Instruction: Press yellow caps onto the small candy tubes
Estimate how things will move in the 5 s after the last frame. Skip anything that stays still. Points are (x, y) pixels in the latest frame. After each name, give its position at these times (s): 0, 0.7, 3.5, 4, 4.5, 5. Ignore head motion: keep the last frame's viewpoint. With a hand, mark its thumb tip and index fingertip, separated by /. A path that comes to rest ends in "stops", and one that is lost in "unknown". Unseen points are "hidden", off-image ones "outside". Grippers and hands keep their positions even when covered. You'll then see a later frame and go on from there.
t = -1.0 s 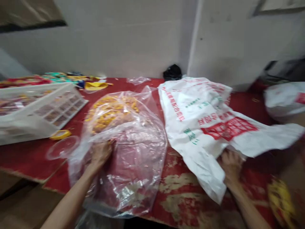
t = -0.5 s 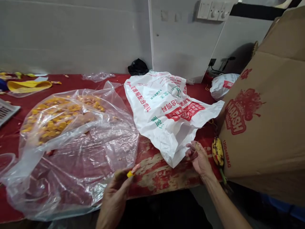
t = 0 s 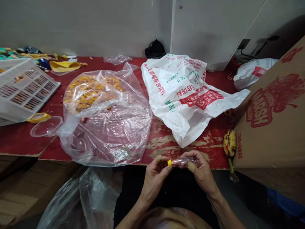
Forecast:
yellow cap with candy stick: (172, 163) (167, 170) hidden hidden hidden hidden
clear plastic tube: (183, 163) (175, 172) hidden hidden hidden hidden
yellow cap with candy stick: hidden hidden hidden (108, 156) (131, 156) (167, 166)
left hand: (173, 166)/(170, 160) (159, 156)/(166, 157) (90, 121)/(89, 123) (111, 154)/(110, 154) (131, 157)/(130, 153) (165, 167)/(163, 159)
right hand: (187, 162)/(186, 156) (169, 175)/(166, 172) unknown

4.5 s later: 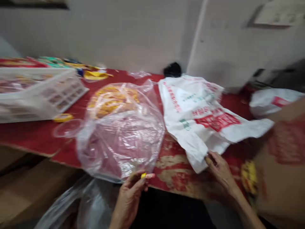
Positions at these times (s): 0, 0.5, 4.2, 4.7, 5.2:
yellow cap with candy stick: (147, 176) (186, 198) hidden hidden hidden
yellow cap with candy stick: hidden hidden (120, 141) (131, 161) (149, 166)
left hand: (148, 178)/(145, 172) (184, 199)/(181, 187) (124, 139)/(123, 140) (130, 165)/(128, 161) (150, 170)/(146, 163)

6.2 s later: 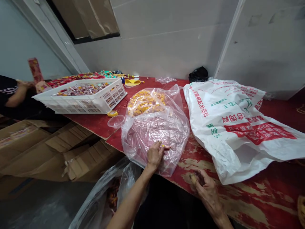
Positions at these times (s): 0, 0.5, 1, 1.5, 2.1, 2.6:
yellow cap with candy stick: (168, 153) (166, 151) (166, 151) (168, 150) (193, 178) (193, 185)
clear plastic tube: (199, 178) (207, 180) (208, 180) (208, 181) (203, 185) (202, 190)
right hand: (192, 176)/(191, 172) (198, 177)/(198, 173) (202, 180)/(200, 171) (200, 177)/(201, 168) (198, 185)/(195, 179) (195, 186)/(193, 189)

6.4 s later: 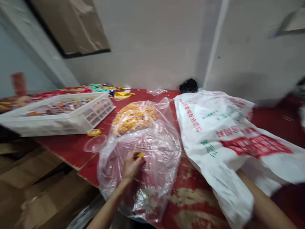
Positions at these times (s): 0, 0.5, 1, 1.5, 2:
yellow cap with candy stick: (141, 155) (144, 194) (149, 190) outside outside
clear plastic tube: hidden (278, 213) outside outside outside
left hand: (141, 158)/(142, 156) (137, 176)/(139, 171) (153, 192)/(148, 186) outside outside

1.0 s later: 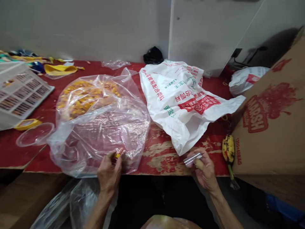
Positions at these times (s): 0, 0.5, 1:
yellow cap with candy stick: (119, 154) (156, 174) (154, 176)
clear plastic tube: (193, 159) (169, 174) (163, 177)
left hand: (122, 154)/(118, 152) (155, 176)/(153, 171) (148, 169)/(154, 170)
right hand: (195, 160)/(195, 153) (166, 177)/(163, 171) (158, 180)/(154, 177)

